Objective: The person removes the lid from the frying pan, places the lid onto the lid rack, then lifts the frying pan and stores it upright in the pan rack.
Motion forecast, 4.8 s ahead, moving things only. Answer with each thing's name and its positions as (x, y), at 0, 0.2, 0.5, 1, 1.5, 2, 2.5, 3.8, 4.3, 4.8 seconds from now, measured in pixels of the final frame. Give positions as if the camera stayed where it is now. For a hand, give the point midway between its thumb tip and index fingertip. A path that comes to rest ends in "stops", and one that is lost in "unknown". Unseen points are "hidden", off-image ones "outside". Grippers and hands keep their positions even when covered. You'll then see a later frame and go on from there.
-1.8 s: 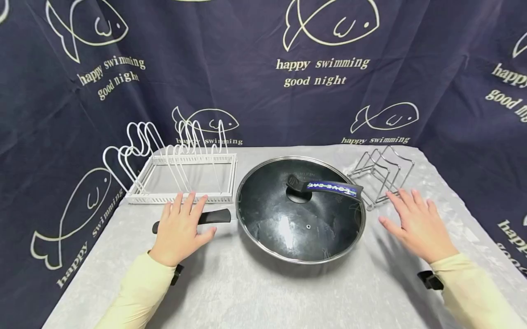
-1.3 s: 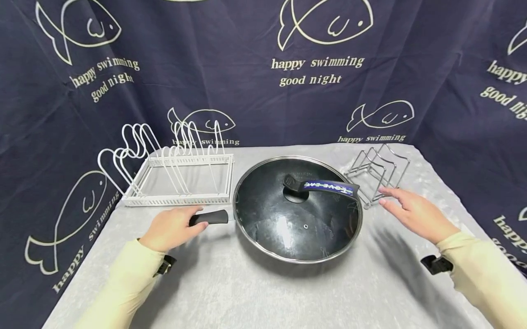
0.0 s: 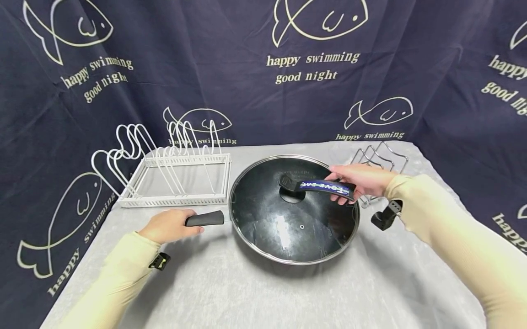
glass lid with black and blue handle: (294, 207) (295, 207) (295, 207) (294, 207) (295, 207) (295, 207) (295, 206) (293, 187) (309, 163) (333, 135)
left hand: (201, 229) (201, 229) (201, 229) (212, 221) (213, 222) (214, 222) (213, 220) (212, 213) (220, 188) (243, 163)
right hand: (332, 177) (319, 181) (313, 191) (315, 189) (314, 189) (313, 189) (313, 189) (313, 180) (330, 163) (366, 144)

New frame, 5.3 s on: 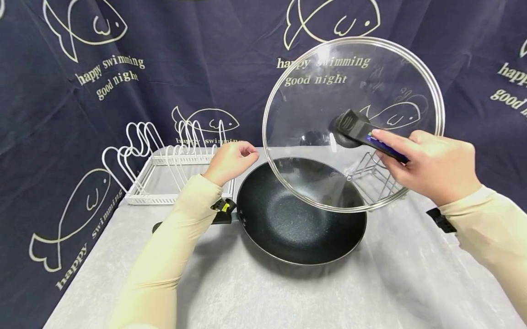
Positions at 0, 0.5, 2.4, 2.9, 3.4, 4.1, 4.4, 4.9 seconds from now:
glass lid with black and blue handle: (352, 125) (370, 111) (470, 94) (486, 97) (489, 98) (494, 100) (491, 107) (496, 108)
left hand: (261, 155) (276, 147) (357, 157) (372, 162) (397, 169) (394, 174) (393, 178) (393, 179)
right hand: (387, 139) (405, 132) (511, 107) outside unknown

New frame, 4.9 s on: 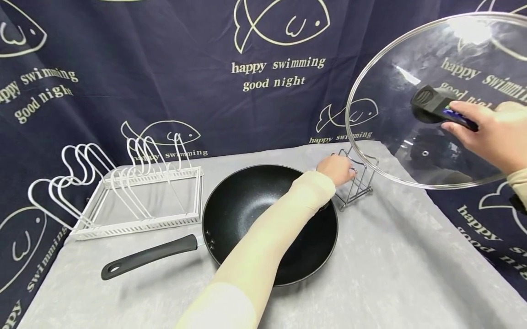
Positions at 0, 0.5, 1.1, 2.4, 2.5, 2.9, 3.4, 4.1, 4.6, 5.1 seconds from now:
glass lid with black and blue handle: (440, 101) (437, 97) (437, 97) (443, 101) (443, 100) (437, 102) (438, 105) (434, 111) (431, 114) (427, 121)
right hand: (457, 111) (456, 107) (456, 108) (453, 112) (451, 111) (447, 112) (445, 120) (433, 124) (428, 128) (422, 135)

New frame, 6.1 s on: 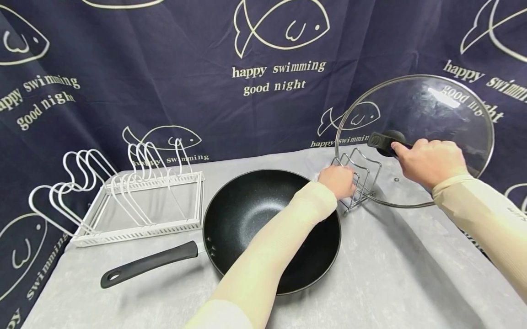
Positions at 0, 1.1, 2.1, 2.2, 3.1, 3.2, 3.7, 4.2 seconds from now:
glass lid with black and blue handle: (414, 142) (411, 142) (401, 141) (401, 142) (402, 141) (401, 142) (391, 142) (391, 142)
left hand: (356, 180) (356, 178) (357, 180) (358, 180) (357, 181) (355, 187) (313, 204) (219, 222)
right hand: (407, 148) (408, 149) (399, 149) (399, 149) (390, 152) (386, 156) (357, 197) (345, 223)

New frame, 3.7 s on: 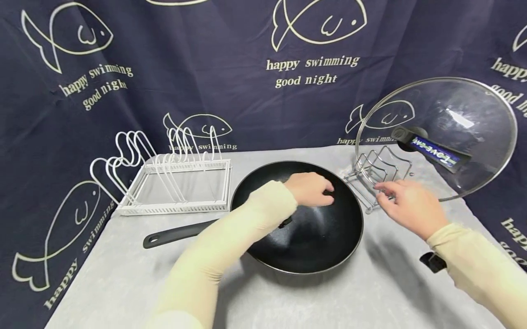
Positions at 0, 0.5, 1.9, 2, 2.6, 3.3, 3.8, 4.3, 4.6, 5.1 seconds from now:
black frying pan: (296, 218) (296, 218) (293, 199) (294, 199) (290, 183) (287, 177) (286, 174) stops
left hand: (338, 196) (247, 204) (194, 242) (194, 242) (216, 249) (253, 258) (284, 261) (306, 255) (310, 254) (306, 243)
right hand: (384, 192) (369, 218) (355, 227) (350, 237) (346, 209) (335, 206) (338, 190) (336, 188) (333, 191) (322, 217)

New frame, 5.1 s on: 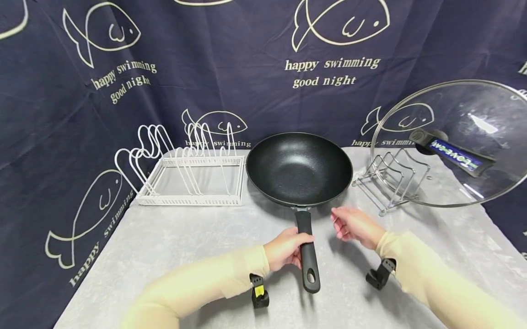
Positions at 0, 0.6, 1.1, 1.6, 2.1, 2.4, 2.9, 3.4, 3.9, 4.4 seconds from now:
left hand: (319, 241) (320, 231) (323, 229) (321, 227) (325, 232) (324, 229) (323, 229) (321, 224) (320, 230) (322, 231)
right hand: (335, 217) (304, 256) (299, 259) (299, 264) (302, 268) (301, 265) (301, 267) (304, 269) stops

